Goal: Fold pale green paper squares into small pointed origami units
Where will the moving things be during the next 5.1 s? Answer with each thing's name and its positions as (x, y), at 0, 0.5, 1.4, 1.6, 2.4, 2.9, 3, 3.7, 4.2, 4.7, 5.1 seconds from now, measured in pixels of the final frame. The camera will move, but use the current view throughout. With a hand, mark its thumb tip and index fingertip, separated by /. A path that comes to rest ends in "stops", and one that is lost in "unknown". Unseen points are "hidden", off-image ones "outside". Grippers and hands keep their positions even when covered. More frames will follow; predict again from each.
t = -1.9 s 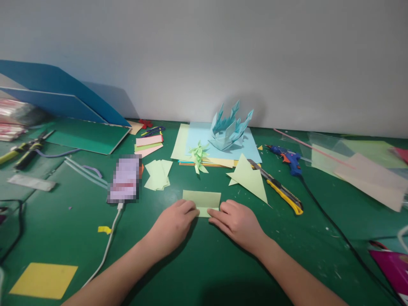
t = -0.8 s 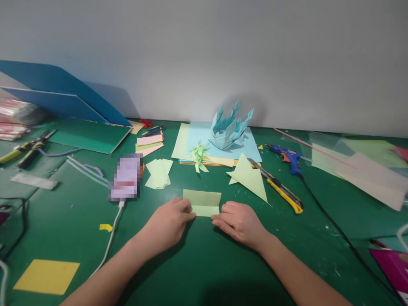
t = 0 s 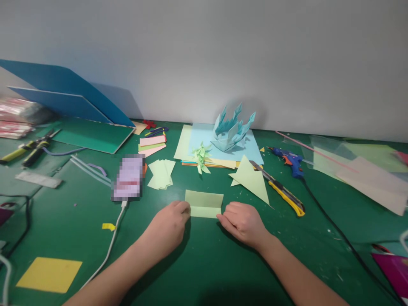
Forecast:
left hand: (177, 217)/(187, 224) (192, 215)/(199, 218) (196, 214)/(202, 215) (194, 214)/(203, 216) (194, 215)/(202, 219) (192, 217)/(203, 218) (192, 217)/(203, 218) (189, 208)/(193, 209) (192, 208)/(199, 210) (193, 212)/(203, 210) (188, 212)/(204, 207)
right hand: (219, 214)/(229, 227) (214, 204)/(205, 190) (210, 206)/(206, 207) (210, 207)/(206, 207) (211, 207)/(205, 209) (215, 208)/(207, 209) (215, 209)/(207, 209) (214, 209)/(207, 210) (214, 209)/(207, 210) (214, 208)/(206, 209) (214, 211)/(202, 209)

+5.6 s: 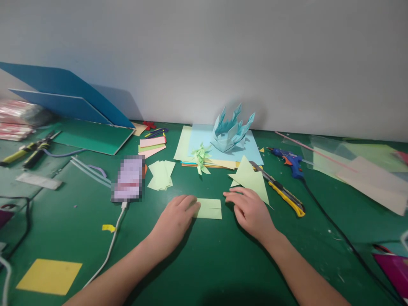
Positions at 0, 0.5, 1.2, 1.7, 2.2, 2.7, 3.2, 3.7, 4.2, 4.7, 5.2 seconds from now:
pale green paper square: (205, 208) (204, 209) (211, 213) (210, 215) (201, 207) (200, 208) (206, 216) (207, 211) (205, 212) (211, 203) (213, 207)
left hand: (189, 211)/(201, 209) (194, 205)/(195, 194) (222, 199)/(212, 198) (216, 194)/(204, 203) (200, 182)/(191, 193) (205, 186)/(197, 187) (208, 193)/(208, 191) (212, 200)/(216, 196) (208, 192)/(202, 178) (209, 199)/(210, 202) (214, 204)/(218, 205)
right hand: (234, 202)/(221, 203) (214, 206)/(211, 207) (206, 209)/(217, 224) (205, 214)/(220, 225) (203, 215)/(203, 241) (212, 210)/(204, 201) (211, 215)/(194, 216) (212, 212)/(197, 214) (208, 219)/(195, 218) (209, 213)/(205, 218) (209, 207)/(219, 226)

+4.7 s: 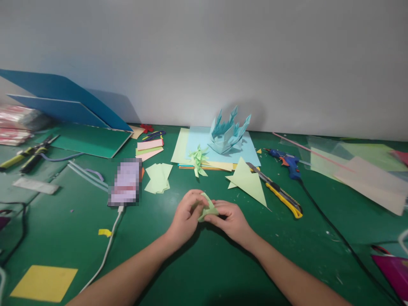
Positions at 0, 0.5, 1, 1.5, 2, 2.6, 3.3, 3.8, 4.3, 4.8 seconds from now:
left hand: (205, 203)/(206, 205) (210, 207)/(214, 208) (204, 200)/(205, 202) (206, 202)/(206, 196) (208, 202)/(204, 203) (209, 203)/(207, 202) (205, 202)/(205, 205) (210, 214)/(214, 215) (212, 215)/(214, 217) (213, 219)/(217, 221)
right hand: (205, 217)/(201, 222) (205, 211)/(216, 230) (210, 205)/(213, 200) (211, 203)/(217, 212) (210, 204)/(216, 211) (210, 203)/(214, 212) (212, 203)/(215, 209) (218, 203)/(214, 198) (219, 201)/(211, 198) (214, 201)/(214, 201)

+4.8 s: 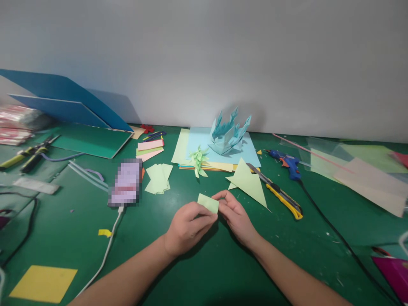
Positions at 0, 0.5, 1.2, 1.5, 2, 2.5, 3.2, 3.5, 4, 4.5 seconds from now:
pale green paper square: (208, 204) (207, 206) (208, 208) (212, 210) (214, 213) (207, 209) (207, 226) (205, 222) (199, 210) (205, 211)
left hand: (213, 220)/(217, 221) (205, 200)/(203, 204) (207, 200)/(203, 205) (208, 202)/(202, 208) (211, 203)/(202, 210) (212, 204)/(201, 210) (213, 209)/(206, 222) (207, 203)/(203, 217) (200, 196)/(201, 192) (198, 191)/(206, 199)
right hand: (215, 202)/(214, 201) (217, 199)/(215, 201) (217, 198)/(221, 208) (218, 198)/(219, 206) (216, 199)/(219, 206) (215, 201)/(217, 211) (211, 212)/(218, 224) (215, 208)/(224, 222) (212, 215)/(206, 215) (214, 211)/(207, 213)

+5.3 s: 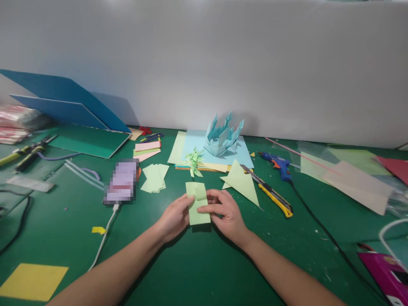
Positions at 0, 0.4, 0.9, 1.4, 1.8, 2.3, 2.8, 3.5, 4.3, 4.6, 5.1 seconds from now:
pale green paper square: (198, 203) (199, 199) (203, 191) (203, 191) (202, 192) (202, 196) (202, 196) (193, 195) stops
left hand: (197, 196)/(204, 194) (195, 192)/(192, 189) (201, 205)/(201, 200) (204, 206)/(200, 201) (200, 202)/(197, 209) (199, 203)/(194, 209) (199, 201)/(186, 202) (201, 199)/(199, 201) (201, 200)/(202, 200) (201, 201)/(203, 201) (204, 204)/(201, 201)
right hand: (211, 206)/(196, 212) (213, 204)/(200, 207) (211, 201)/(206, 198) (207, 203)/(204, 202) (207, 202)/(211, 204) (205, 201)/(213, 204) (206, 198)/(213, 204) (202, 203)/(207, 204) (201, 209)/(205, 210) (202, 211)/(208, 214) (202, 209)/(209, 209)

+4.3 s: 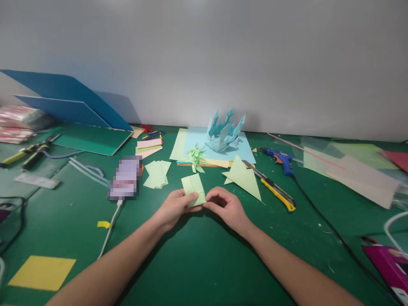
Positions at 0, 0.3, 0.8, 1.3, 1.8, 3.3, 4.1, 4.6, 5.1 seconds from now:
pale green paper square: (194, 190) (195, 192) (196, 191) (198, 191) (202, 192) (206, 191) (209, 193) (204, 196) (211, 193)
left hand: (203, 194)/(204, 195) (203, 195)/(205, 195) (206, 198)/(203, 195) (204, 196)/(205, 194) (208, 199)/(204, 198) (206, 194)/(201, 194) (201, 192)/(194, 188) (199, 193)/(197, 196) (209, 200)/(201, 190)
right hand: (203, 203)/(207, 204) (204, 205)/(210, 207) (204, 203)/(211, 203) (204, 201)/(214, 206) (209, 195)/(216, 206) (208, 196)/(216, 207) (206, 199)/(207, 191) (207, 199)/(207, 198) (206, 201)/(209, 192)

